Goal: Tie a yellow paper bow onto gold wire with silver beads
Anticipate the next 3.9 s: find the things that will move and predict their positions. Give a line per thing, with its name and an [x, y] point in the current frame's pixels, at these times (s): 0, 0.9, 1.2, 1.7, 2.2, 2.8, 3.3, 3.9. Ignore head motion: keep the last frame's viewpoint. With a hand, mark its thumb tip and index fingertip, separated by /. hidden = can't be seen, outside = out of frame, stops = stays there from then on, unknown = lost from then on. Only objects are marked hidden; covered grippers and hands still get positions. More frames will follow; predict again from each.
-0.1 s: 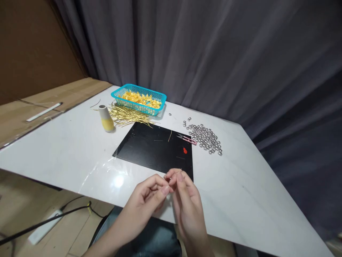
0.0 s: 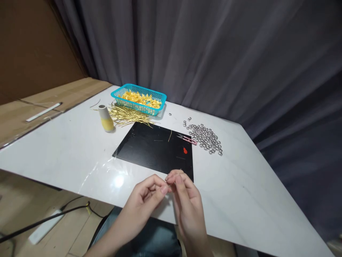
long yellow thread: [168, 183] [164, 191] [165, 186] [154, 159] [155, 162] [149, 155] [150, 158] [148, 160]
red needle threader: [185, 151] [185, 151] [185, 151] [185, 149] [184, 161] [181, 191] [186, 169] [190, 151]
left hand: [169, 184]/[166, 196] [164, 188]/[161, 199] [161, 183]/[160, 192] [152, 150]/[152, 150] [150, 155]/[151, 154] [164, 183]/[164, 188] [140, 161]/[143, 160] [137, 168]/[138, 161]
right hand: [177, 175]/[169, 186] [168, 201]/[162, 186] [174, 188]/[164, 192] [183, 150]/[184, 148] [183, 156]/[185, 157] [177, 192]/[177, 193] [187, 149]/[188, 151] [149, 155]/[151, 157]

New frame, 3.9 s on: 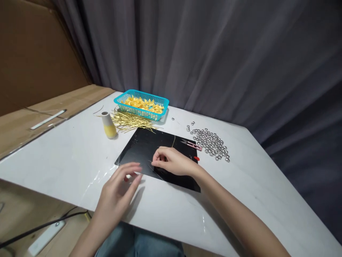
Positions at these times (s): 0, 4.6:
long yellow thread: [152, 168] [182, 196]
left hand: [141, 177]/[141, 170] [115, 177]/[106, 165]

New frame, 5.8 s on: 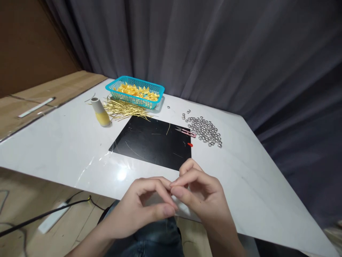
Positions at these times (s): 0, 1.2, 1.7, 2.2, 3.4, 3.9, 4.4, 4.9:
long yellow thread: [172, 193] [216, 221] [203, 208] [184, 182] [150, 147] [158, 139] [169, 128] [163, 134]
left hand: [174, 210]/[173, 213] [126, 200]/[136, 197] [112, 165]/[119, 162] [99, 152]/[104, 149] [91, 167]/[94, 153] [94, 186]/[97, 178] [102, 190]/[108, 183] [124, 204]/[130, 210]

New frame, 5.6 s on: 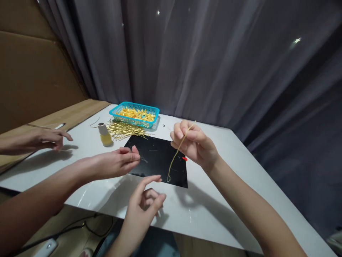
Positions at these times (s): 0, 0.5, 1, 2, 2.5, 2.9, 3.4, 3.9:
long yellow thread: [177, 152] [182, 158] [185, 171] [194, 198] [190, 201] [181, 206] [196, 196] [202, 193]
left hand: [163, 191]/[159, 179] [166, 185]/[166, 190] [160, 189]/[159, 199] [155, 188]/[157, 193] [168, 196]/[168, 203] [175, 196]/[175, 202] [188, 187]/[188, 181] [198, 208]/[197, 214]
right hand: [186, 134]/[187, 136] [194, 137]/[197, 142] [208, 152]/[213, 159] [234, 203]/[238, 214] [256, 203]/[258, 201] [189, 210]/[190, 194] [198, 181]/[197, 183] [209, 168]/[201, 171]

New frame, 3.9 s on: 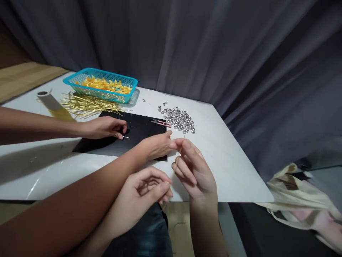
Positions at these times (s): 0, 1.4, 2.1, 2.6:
long yellow thread: [174, 166] [185, 176] [170, 180] [163, 182]
left hand: [170, 182]/[170, 186] [161, 206]/[164, 217] [141, 209]/[142, 206] [128, 204]/[127, 202]
right hand: [183, 139]/[174, 143] [203, 144]/[201, 146] [192, 145]/[192, 147] [188, 150]/[188, 154]

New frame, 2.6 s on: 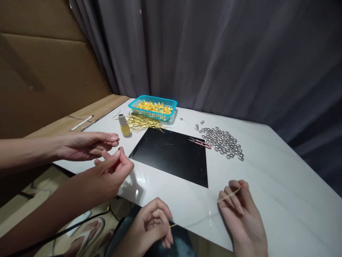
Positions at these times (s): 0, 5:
long yellow thread: [208, 211] [201, 206]
left hand: [173, 221]/[169, 219] [115, 141]/[115, 144]

